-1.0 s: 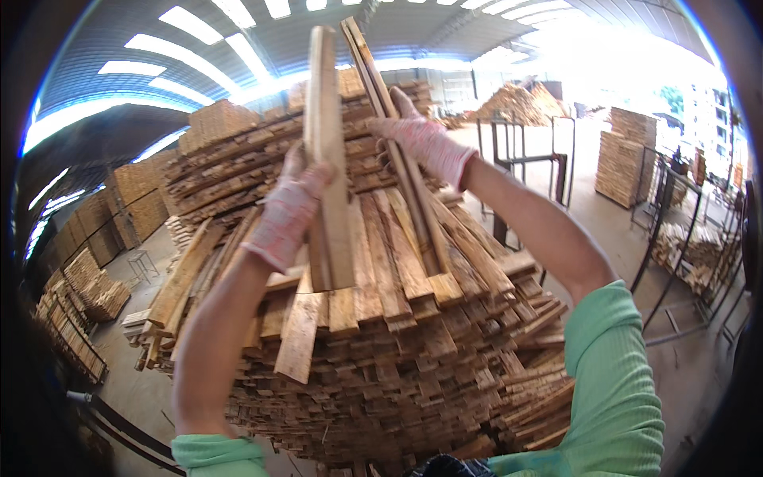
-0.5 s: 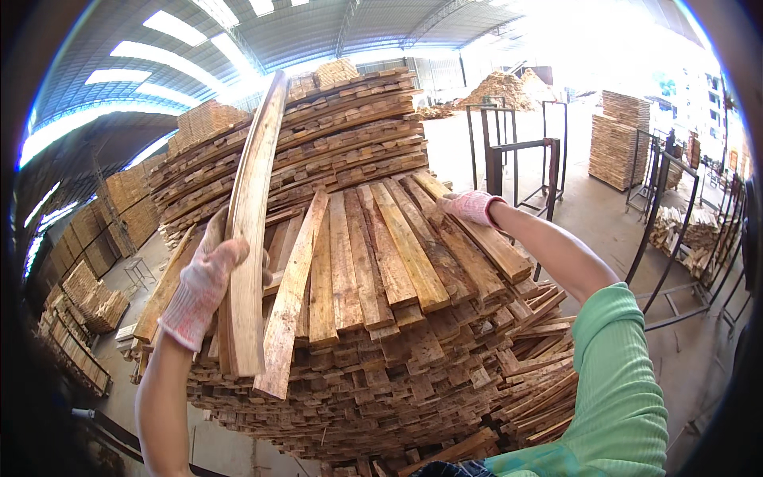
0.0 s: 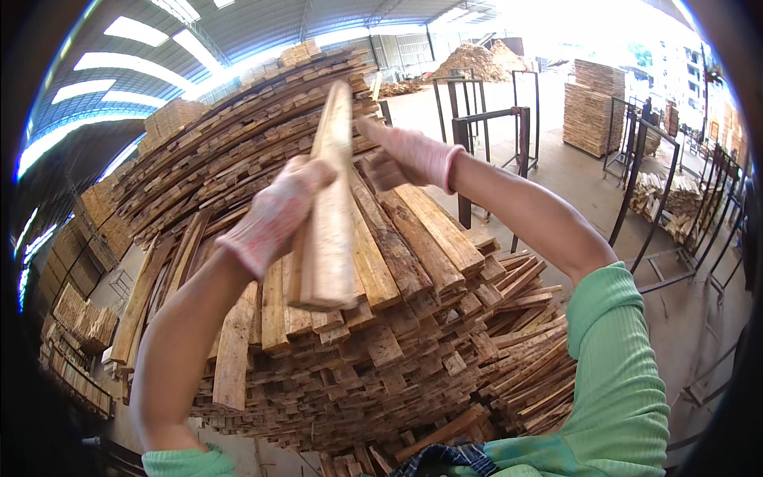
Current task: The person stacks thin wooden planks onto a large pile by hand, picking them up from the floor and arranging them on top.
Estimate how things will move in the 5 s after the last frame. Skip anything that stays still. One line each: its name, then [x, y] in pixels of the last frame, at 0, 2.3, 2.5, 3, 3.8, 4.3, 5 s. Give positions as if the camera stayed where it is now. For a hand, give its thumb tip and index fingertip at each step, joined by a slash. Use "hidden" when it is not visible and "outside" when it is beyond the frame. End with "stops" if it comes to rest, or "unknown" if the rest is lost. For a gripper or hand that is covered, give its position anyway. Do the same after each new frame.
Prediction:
pinkish-brown wooden plank: hidden [248, 256] [252, 264] [277, 194] [313, 190] [314, 188] [312, 180]
thick pale wooden plank: hidden [178, 303] [179, 301] [172, 303] [179, 282] [173, 284] [229, 260]
left hand: [344, 169]/[331, 171] [186, 285]/[187, 275] [188, 284]/[188, 271] [176, 286]/[166, 261] [189, 277]/[181, 253] [183, 284]/[175, 255] [224, 314]/[219, 262]
right hand: [374, 142]/[366, 155] [207, 235]/[214, 219] [224, 242]/[227, 240] [285, 214]/[244, 202] [311, 194]/[283, 190] [304, 196]/[276, 195] [424, 187]/[424, 167]

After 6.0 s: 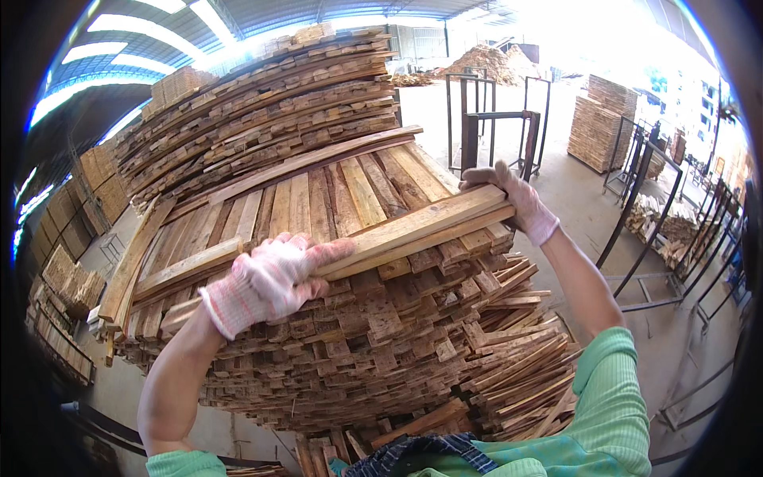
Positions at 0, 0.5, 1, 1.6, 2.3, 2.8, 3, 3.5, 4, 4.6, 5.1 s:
thick pale wooden plank: [346, 256] [322, 249] [240, 275] stops
golden-brown wooden plank: [125, 259] [125, 259] [128, 271] [126, 281] [130, 280] [117, 281] [120, 282] [127, 275] [125, 278] [125, 280] [120, 282]
yellow speckled wooden plank: hidden hidden hidden [89, 310] [89, 310] [89, 310] [89, 310] [123, 284] [128, 281] [130, 281] [107, 294]
light tan wooden plank: hidden hidden hidden [157, 271] [148, 273] [141, 235] [153, 258] [148, 252] [149, 251] [152, 269] [115, 287]
left hand: [322, 286]/[353, 245] [340, 259]/[360, 229] [142, 271]/[132, 251] [116, 284]/[112, 258] [124, 278]/[127, 276] [108, 272]/[115, 280] [111, 273]/[119, 282] [115, 270]/[122, 276] [114, 271]/[122, 277] [115, 269]/[122, 273] [101, 270]/[108, 272]
right hand: [502, 159]/[470, 174] [517, 156]/[498, 155] [424, 124]/[417, 115] [136, 252]/[154, 226] [139, 276]/[140, 246] [139, 239]/[142, 203] [140, 261]/[149, 224] [137, 256]/[147, 237] [138, 236]/[145, 238] [157, 247]/[154, 244] [138, 314]/[136, 281]

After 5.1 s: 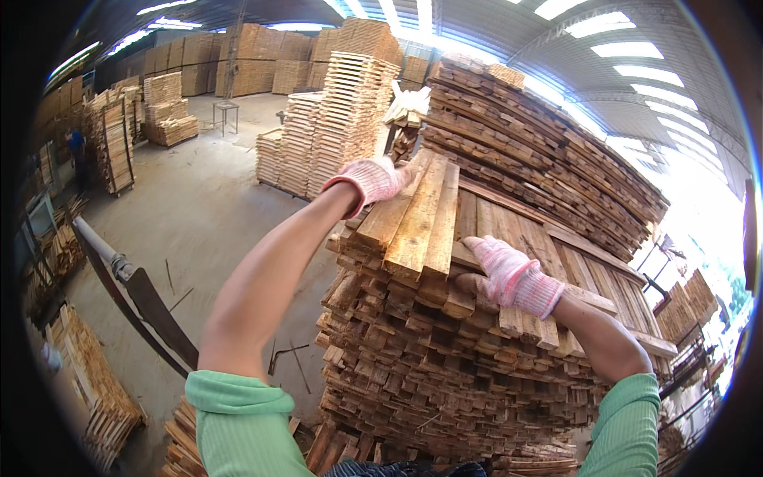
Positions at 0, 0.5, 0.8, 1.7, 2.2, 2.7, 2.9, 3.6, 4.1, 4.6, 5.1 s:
left hand: [411, 173]/[387, 173] [354, 244]/[366, 205] [347, 232]/[359, 202] [535, 437]/[547, 429] outside/[548, 468] outside outside outside outside outside outside
right hand: [460, 279]/[468, 237] [466, 277]/[474, 238] [458, 273]/[470, 245] outside outside outside outside outside outside outside outside

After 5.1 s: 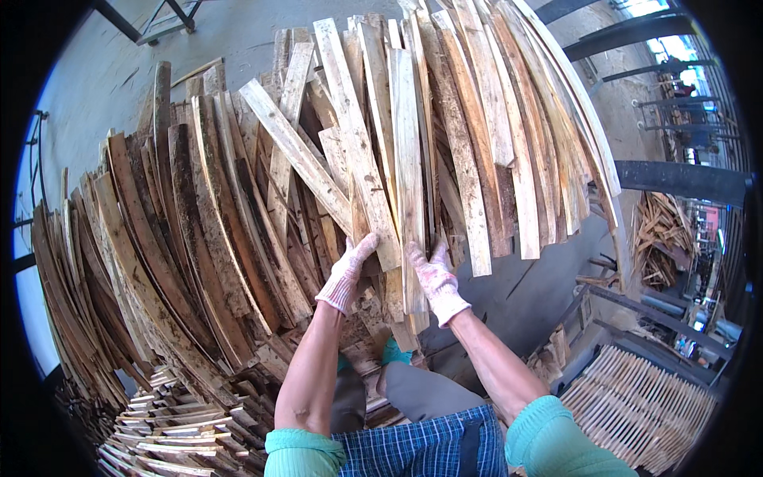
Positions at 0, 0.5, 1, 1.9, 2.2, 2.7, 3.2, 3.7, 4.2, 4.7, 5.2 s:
bundle of thin wooden planks: [376, 179] [348, 224] [417, 450] outside outside hidden hidden hidden hidden hidden hidden
left hand: [372, 234]/[375, 235] [363, 276]/[340, 263] [509, 424]/[435, 403] outside/[386, 455] [300, 437]/[307, 411] outside unknown
right hand: [419, 249]/[430, 232] [429, 238]/[395, 239] [543, 340]/[482, 349] [391, 443]/[374, 417] [303, 383]/[307, 361] unknown

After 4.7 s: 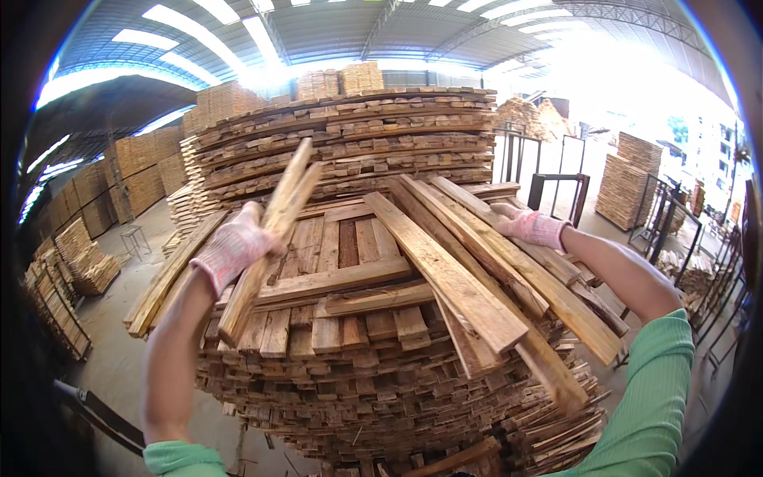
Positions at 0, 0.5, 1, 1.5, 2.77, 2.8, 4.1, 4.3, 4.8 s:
bundle of thin wooden planks: [489, 256] [493, 265] [488, 274] [488, 267] [448, 263] [433, 260] hidden hidden hidden
wide pale wooden plank: [439, 265] [439, 265] [407, 271] [287, 248] [216, 279] stops
long dark wooden plank: hidden [475, 291] [475, 291] [475, 291] [475, 291] [475, 291] [472, 281] [472, 280] [524, 203]
left hand: [286, 251]/[270, 227] [316, 237]/[292, 218] [421, 226]/[390, 212] [327, 180]/[317, 166] [241, 258]/[241, 234] [238, 259]/[239, 236] [266, 242]/[270, 230] [263, 243]/[265, 230] [401, 248]/[398, 225]
right hand: [493, 227]/[494, 207] [496, 227]/[496, 204] [511, 214]/[506, 196] [480, 234]/[472, 211] [422, 231]/[431, 196] [406, 229]/[417, 195] [322, 237]/[337, 216] [423, 249]/[437, 232] [493, 201]/[487, 191]

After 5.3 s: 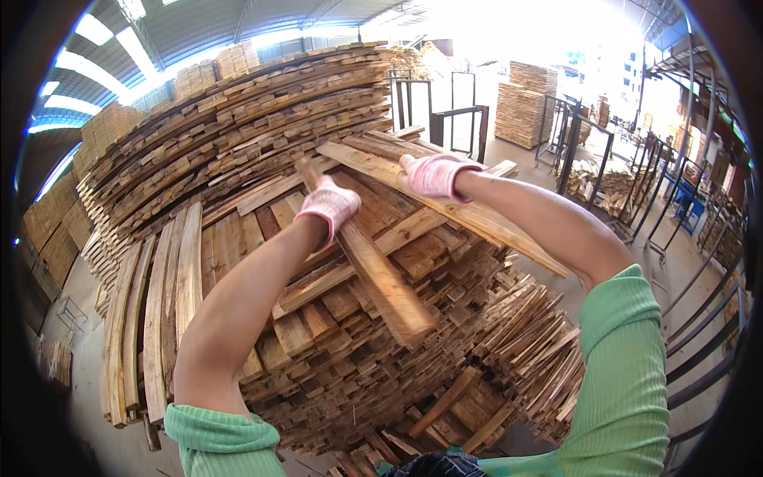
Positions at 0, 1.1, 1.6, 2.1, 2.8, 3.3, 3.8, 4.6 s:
golden-brown wooden plank: [114, 328] [114, 328] [114, 328] [114, 328] [103, 359] [112, 327] stops
yellow speckled wooden plank: [134, 324] [134, 324] [134, 324] [134, 324] [114, 353] [125, 330] stops
wide pale wooden plank: [155, 316] [155, 316] [155, 316] [155, 316] [133, 344] [146, 327] stops
cream wooden plank: [188, 280] [188, 280] [188, 280] [188, 280] [177, 307] stops
orange-brown wooden plank: [358, 244] [107, 343] [145, 343] [145, 342] [145, 346] [135, 331] stops
tan wooden plank: hidden [263, 236] [253, 264] [255, 265] [221, 301] [198, 301] stops
long yellow wooden plank: [444, 200] [296, 250] [315, 228] [316, 212] [316, 212] [316, 212] [427, 163] [486, 128]
long dark wooden plank: hidden [455, 170] [455, 170] [455, 170] [455, 170] [455, 170] [455, 151] [455, 121]
left hand: [356, 204]/[329, 183] [110, 284]/[98, 254] [146, 300]/[143, 287] [141, 285]/[132, 272] [122, 314]/[110, 314] [122, 305]/[115, 307] [123, 305]/[116, 303] [119, 308]/[110, 304]
right hand: [406, 178]/[414, 170] [220, 235]/[236, 216] [261, 225]/[273, 195] [219, 253]/[219, 243] [197, 277]/[195, 270] [185, 272]/[193, 258] [385, 157]/[359, 126] [470, 142]/[459, 109]

